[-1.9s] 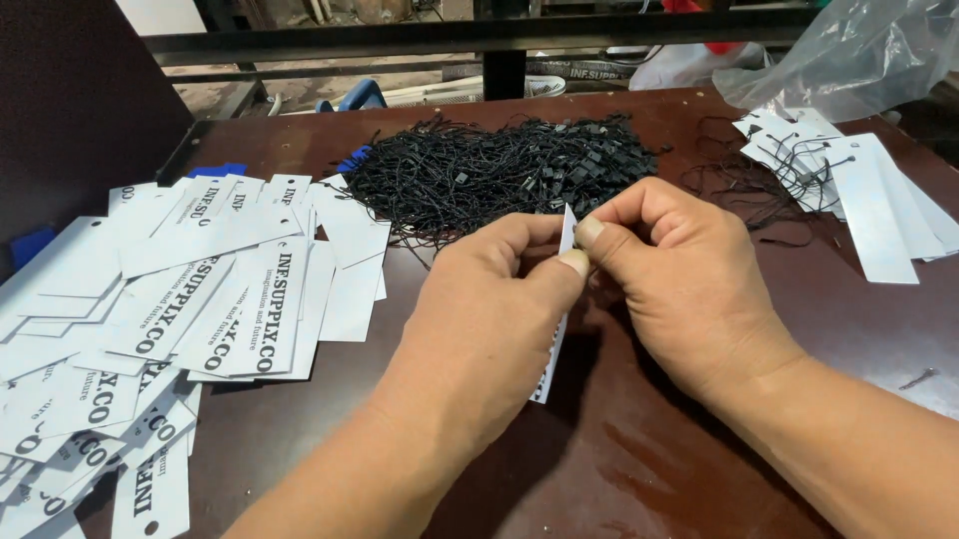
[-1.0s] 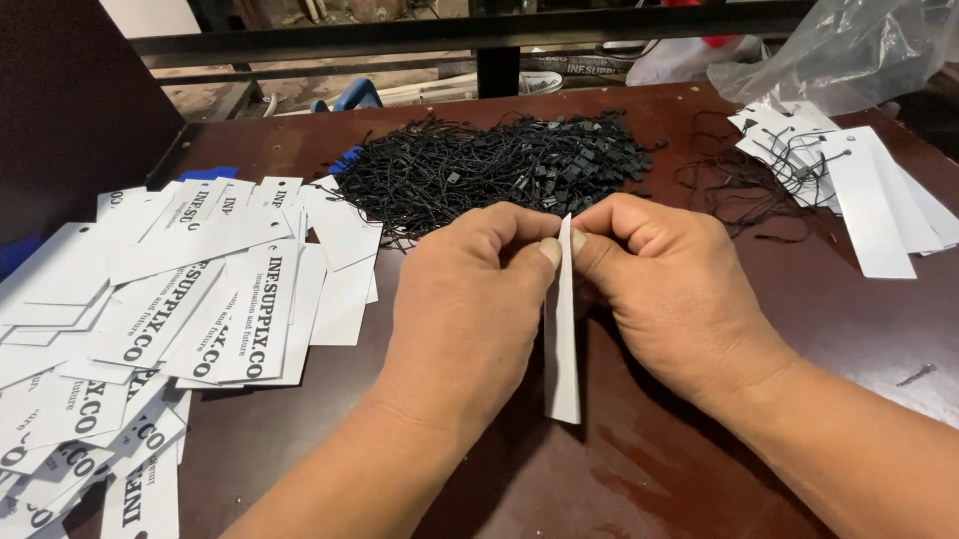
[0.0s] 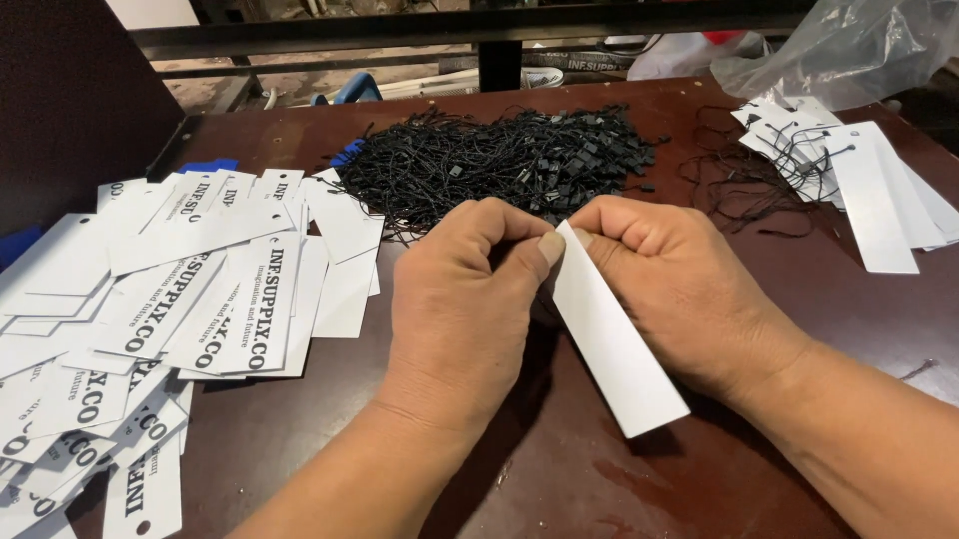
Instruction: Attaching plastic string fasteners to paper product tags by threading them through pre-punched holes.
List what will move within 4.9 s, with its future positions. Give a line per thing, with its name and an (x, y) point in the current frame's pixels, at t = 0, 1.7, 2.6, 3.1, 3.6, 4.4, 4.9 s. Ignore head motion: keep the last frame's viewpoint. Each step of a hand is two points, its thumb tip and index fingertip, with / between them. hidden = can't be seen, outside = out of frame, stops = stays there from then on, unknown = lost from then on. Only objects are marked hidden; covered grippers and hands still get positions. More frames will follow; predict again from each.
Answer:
white paper product tag: (613, 332) (878, 209) stops
left hand: (547, 242)/(554, 253) (480, 229)/(491, 228) (477, 230)/(481, 217) (538, 239)/(538, 234) (448, 196)/(475, 192) (494, 174)/(497, 183) (491, 168)/(501, 163)
right hand: (555, 235)/(548, 272) (934, 112)/(912, 99) (538, 255)/(553, 261) (616, 179)/(614, 184) (764, 160)/(770, 152) (630, 169)/(624, 114) (550, 139)/(559, 165)

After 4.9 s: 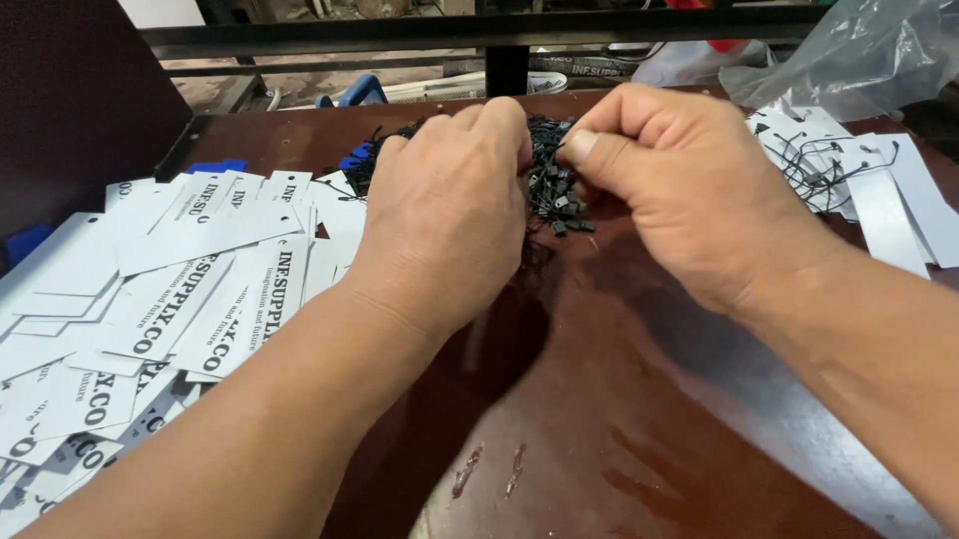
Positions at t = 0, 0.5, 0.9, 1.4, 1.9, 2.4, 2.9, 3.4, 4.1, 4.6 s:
black string fastener: (560, 147) (628, 240) (639, 260) (667, 242) (695, 224) (716, 243) hidden hidden (692, 261) hidden
left hand: (501, 172)/(511, 168) (484, 182)/(510, 178) (481, 183)/(516, 163) (546, 182)/(553, 162) (515, 159)/(525, 176) (484, 165)/(497, 182) (534, 168)/(553, 169) (574, 121)/(558, 92) (571, 202)/(574, 221) (552, 249)/(561, 215)
right hand: (561, 145)/(570, 171) (604, 135)/(610, 155) (605, 170)/(590, 164) (590, 130)/(576, 111) (658, 126)/(652, 106) (670, 144)/(655, 134) (671, 68)/(661, 48) (628, 98)/(634, 84) (643, 143)/(651, 126) (580, 242)/(560, 200)

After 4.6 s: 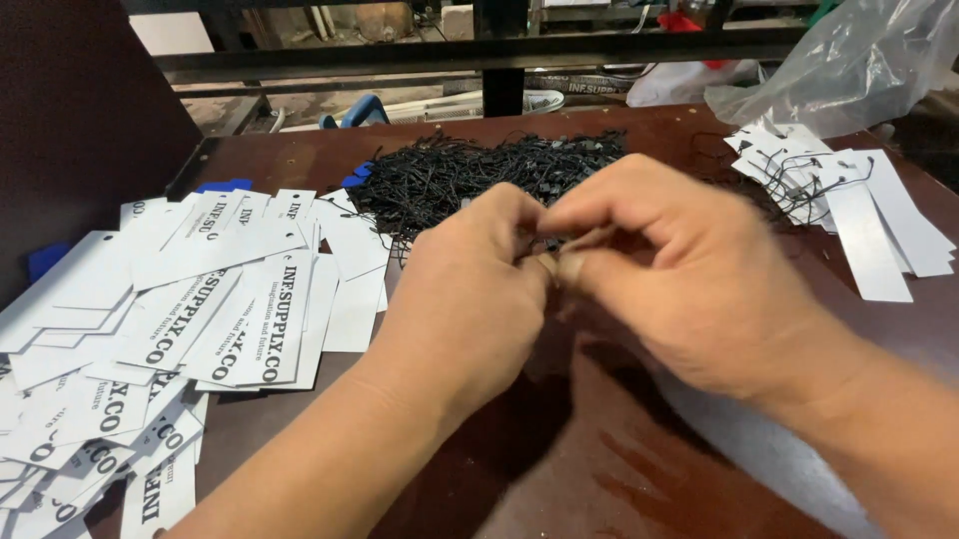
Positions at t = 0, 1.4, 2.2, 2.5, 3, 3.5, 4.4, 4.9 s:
white paper product tag: (217, 253) hidden (337, 187) (525, 298) (564, 323) (575, 326) (690, 225) (815, 195)
black string fastener: hidden (545, 308) (573, 315) (581, 308) (584, 302) (607, 254) (647, 171) (786, 156)
left hand: (547, 259)/(556, 228) (377, 217)/(375, 169) (365, 190)/(357, 183) (511, 224)/(544, 250) (561, 246)/(589, 243) (571, 252)/(587, 260) (528, 254)/(510, 274) (604, 317)/(580, 335)
right hand: (573, 253)/(553, 214) (542, 292)/(551, 290) (568, 262)/(565, 248) (590, 230)/(588, 245) (575, 243)/(588, 256) (574, 251)/(579, 260) (669, 169)/(665, 173) (817, 132)/(817, 128)

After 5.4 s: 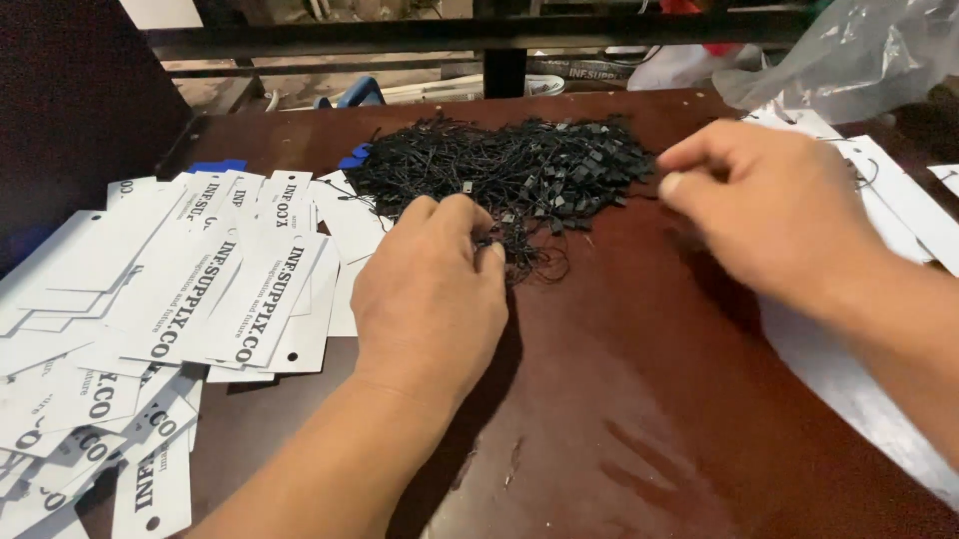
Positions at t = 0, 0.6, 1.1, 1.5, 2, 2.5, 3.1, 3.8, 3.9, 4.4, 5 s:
white paper product tag: (274, 299) (274, 299) (274, 299) (274, 299) (274, 299) (274, 299) (274, 299) (274, 299) (292, 300) (386, 303) (497, 306)
black string fastener: hidden hidden hidden hidden (666, 272) (739, 261) (578, 256) (551, 329) (549, 296) (555, 294) (575, 260)
left hand: (486, 248)/(486, 232) (478, 222)/(478, 221) (469, 220)/(473, 217) (515, 244)/(516, 228) (539, 244)/(519, 213) (529, 146)/(525, 165) (530, 229)/(550, 221) (484, 251)/(490, 215) (382, 239)/(339, 214) (273, 233)/(234, 198) (495, 259)/(527, 244)
right hand: (681, 182)/(668, 176) (754, 184)/(755, 150) (857, 185)/(891, 144) (574, 233)/(581, 227) (672, 209)/(664, 239) (790, 208)/(803, 188) (658, 233)/(645, 196) (552, 299)/(561, 321) (559, 297)/(568, 324) (562, 297)/(569, 322) (587, 260)/(583, 290)

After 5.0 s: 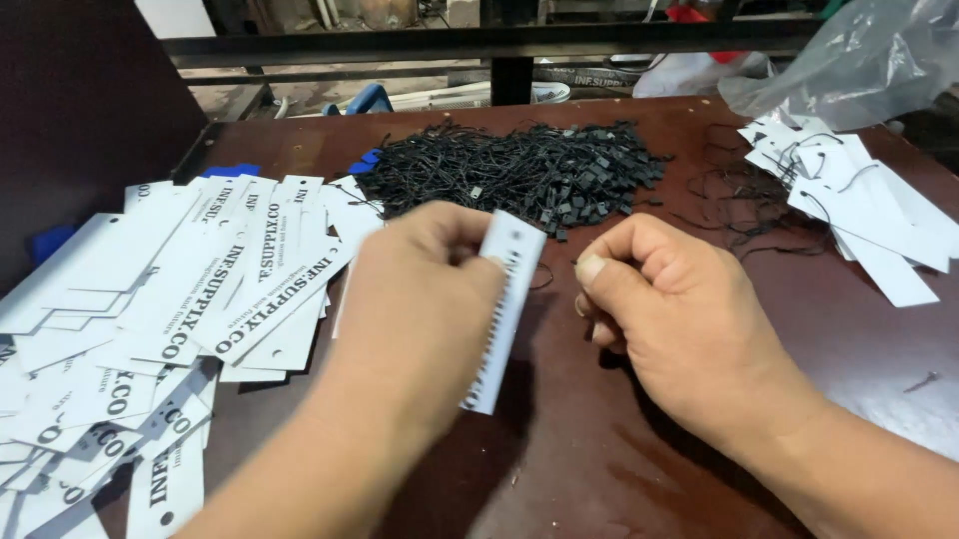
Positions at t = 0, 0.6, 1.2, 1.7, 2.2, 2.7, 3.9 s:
white paper product tag: (502, 311) (583, 354) (703, 212) (790, 235) (809, 226) (880, 249) (880, 249)
black string fastener: (578, 266) (595, 314) (672, 165) (724, 198) (776, 187) hidden hidden
left hand: (499, 265)/(531, 251) (571, 261)/(573, 272) (526, 242)/(525, 270) (527, 246)/(524, 277) (587, 304)/(572, 316) (490, 229)/(502, 232) (485, 254)/(492, 262)
right hand: (591, 267)/(586, 296) (574, 264)/(582, 296) (719, 176)/(702, 168) (790, 186)/(793, 156) (822, 174)/(836, 156) (914, 123)/(911, 100) (569, 250)/(562, 249)

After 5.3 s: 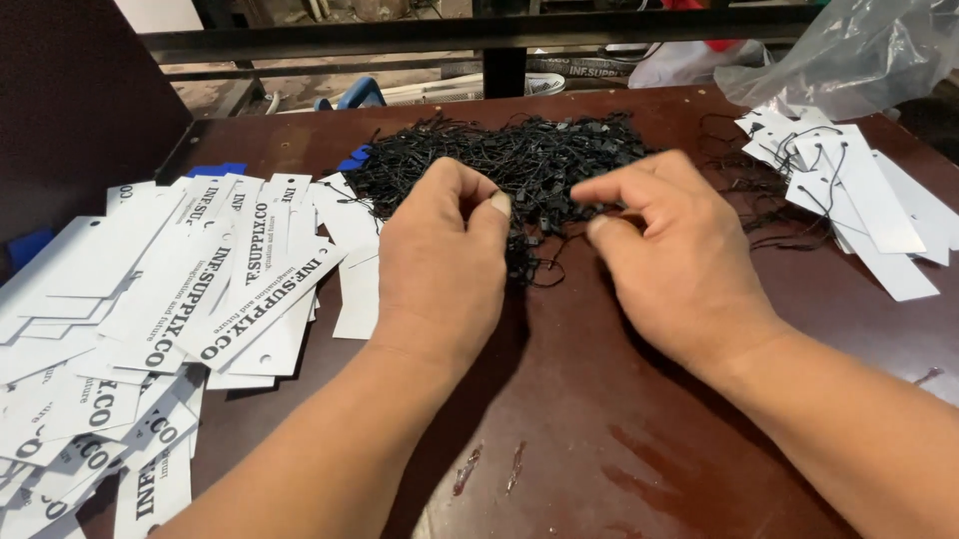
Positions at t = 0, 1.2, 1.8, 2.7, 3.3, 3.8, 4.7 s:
white paper product tag: (267, 302) (267, 302) (267, 302) hidden hidden (368, 280) (593, 303)
black string fastener: hidden (579, 173) (548, 249) (573, 279) (574, 281) (571, 283) (582, 221)
left hand: (496, 200)/(497, 217) (406, 180)/(409, 183) (522, 238)/(534, 193) (312, 252)/(274, 249) (321, 250)/(263, 252) (370, 161)/(364, 174) (569, 229)/(551, 207)
right hand: (602, 221)/(578, 201) (717, 173)/(695, 170) (570, 246)/(560, 207) (601, 215)/(600, 230) (600, 221)/(599, 236) (595, 217)/(596, 231) (596, 220)/(592, 229)

